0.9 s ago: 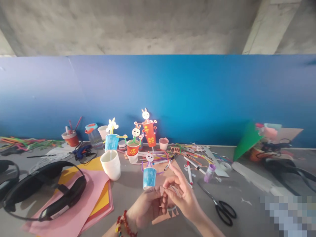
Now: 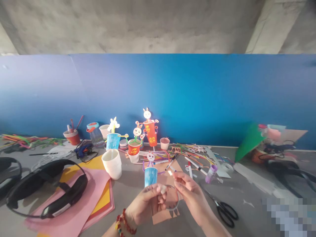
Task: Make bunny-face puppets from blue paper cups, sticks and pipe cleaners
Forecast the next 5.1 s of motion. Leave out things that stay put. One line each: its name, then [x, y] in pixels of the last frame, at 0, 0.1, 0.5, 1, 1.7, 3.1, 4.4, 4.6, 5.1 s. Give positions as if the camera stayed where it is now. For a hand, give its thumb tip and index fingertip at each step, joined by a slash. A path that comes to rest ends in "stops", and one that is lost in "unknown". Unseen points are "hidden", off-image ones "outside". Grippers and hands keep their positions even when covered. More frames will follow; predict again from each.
left hand: [162, 187]/[164, 193] [162, 185]/[164, 192] [163, 185]/[165, 191] [164, 186]/[168, 195] [167, 188]/[169, 188] [164, 192]/[167, 196] [162, 193]/[163, 200] stops
right hand: [175, 182]/[173, 175] [174, 183]/[174, 184] [167, 186]/[168, 192] [168, 187]/[169, 193] [169, 189]/[168, 195] [170, 192]/[164, 192] [170, 195]/[164, 193] stops

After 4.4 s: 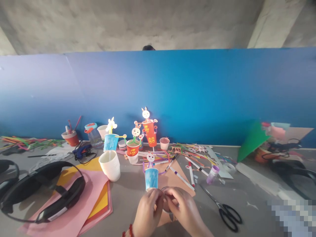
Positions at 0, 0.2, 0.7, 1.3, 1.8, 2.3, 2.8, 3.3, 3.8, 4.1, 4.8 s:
blue paper cup bunny puppet with purple arms: [152, 178] [152, 178] [152, 178] [152, 178] [152, 178] [152, 178] [152, 178] [152, 178] [152, 178] [152, 178] [157, 185]
small paper bunny paw cutout: hidden hidden hidden hidden hidden [166, 196] [162, 198] [166, 199] [165, 201] [170, 191] [169, 186]
left hand: [161, 196]/[163, 204] [162, 196]/[163, 205] [162, 197]/[164, 204] [162, 197]/[164, 206] [163, 196]/[164, 204] [162, 195]/[163, 202] [161, 192]/[161, 200] [164, 193]/[162, 201] [164, 193]/[162, 201] [146, 179]/[145, 179] [154, 188]/[148, 173]
right hand: [169, 198]/[163, 196] [170, 198]/[164, 198] [170, 199]/[163, 197] [170, 199]/[165, 200] [170, 198]/[165, 198] [171, 197]/[168, 199] [175, 186]/[174, 189] [170, 197]/[167, 199] [169, 200]/[169, 205] [172, 191]/[173, 197] [172, 184]/[173, 188]

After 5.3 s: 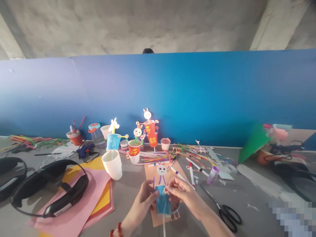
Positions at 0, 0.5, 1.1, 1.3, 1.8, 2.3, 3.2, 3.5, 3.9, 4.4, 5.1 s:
blue paper cup bunny puppet with purple arms: [163, 199] [163, 203] [164, 209] [163, 209] [163, 211] [163, 210] [162, 211] [159, 212] [157, 212] [157, 212] [156, 196]
small paper bunny paw cutout: [166, 190] [166, 179] [160, 180] [160, 180] [160, 181] [159, 181] [159, 182] [158, 183] [156, 183] [157, 183] [148, 173]
left hand: [158, 192]/[156, 184] [158, 182]/[158, 188] [159, 185]/[161, 186] [159, 185]/[161, 186] [158, 186]/[160, 186] [158, 186]/[160, 186] [158, 186]/[161, 186] [159, 186]/[160, 187] [159, 185]/[159, 188] [159, 184]/[159, 188] [151, 176]/[149, 177]
right hand: [168, 187]/[170, 191] [166, 178]/[169, 181] [160, 178]/[164, 179] [160, 178]/[163, 179] [159, 178]/[163, 179] [161, 178]/[163, 179] [160, 182]/[161, 182] [159, 182]/[161, 184] [158, 182]/[161, 185] [159, 181]/[159, 184] [168, 180]/[169, 177]

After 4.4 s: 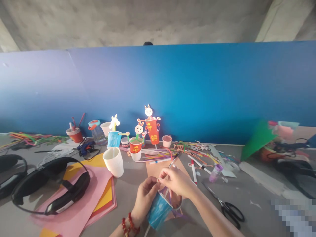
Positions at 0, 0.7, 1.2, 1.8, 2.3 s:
blue paper cup bunny puppet with purple arms: [159, 211] [158, 194] [161, 194] stops
small paper bunny paw cutout: [159, 181] [150, 170] [150, 169] [152, 170] [149, 174]
left hand: [161, 182]/[161, 185] [152, 174]/[151, 175] [153, 176]/[152, 173] [154, 176]/[153, 178] [153, 178]/[154, 177]
right hand: [161, 179]/[161, 181] [169, 177]/[171, 175] [168, 184]/[169, 179] [168, 187]/[171, 174] [167, 186]/[169, 176]

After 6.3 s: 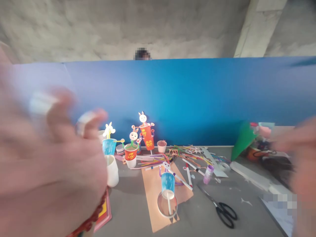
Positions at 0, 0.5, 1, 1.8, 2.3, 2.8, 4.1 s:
blue paper cup bunny puppet with purple arms: [168, 184] [163, 182] [155, 186] [155, 187] [153, 182] stops
thin roll of tape: [167, 204] [167, 204] [167, 204] [167, 204] [171, 196] [174, 196] [169, 193]
small paper bunny paw cutout: [154, 171] [156, 166] [146, 170] [148, 169] [150, 168] stops

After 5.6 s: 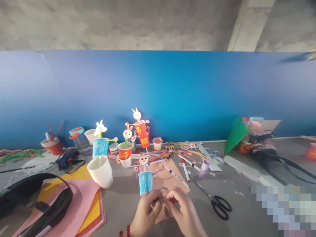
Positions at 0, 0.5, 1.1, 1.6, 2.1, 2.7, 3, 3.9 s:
blue paper cup bunny puppet with purple arms: [146, 182] [146, 182] [146, 182] [150, 183] [149, 183] [153, 179] stops
thin roll of tape: [162, 197] [164, 200] [164, 209] stops
small paper bunny paw cutout: [136, 169] [136, 169] [136, 169] [141, 168] [141, 168] [146, 164] stops
small paper bunny paw cutout: hidden hidden hidden hidden [177, 159] [167, 175] [159, 189] [159, 191]
left hand: [161, 200]/[163, 208] [167, 200]/[166, 211] [169, 208]/[171, 217] [155, 191]/[160, 181] [153, 189]/[158, 184] [156, 192]/[158, 194] [156, 186]/[158, 191] [159, 196]/[163, 183]
right hand: [170, 200]/[169, 206] [184, 174]/[181, 172] [179, 162]/[175, 155] [183, 164]/[178, 156] [179, 159]/[178, 149] [164, 185]/[162, 174] [160, 187]/[161, 178] [160, 188]/[162, 175]

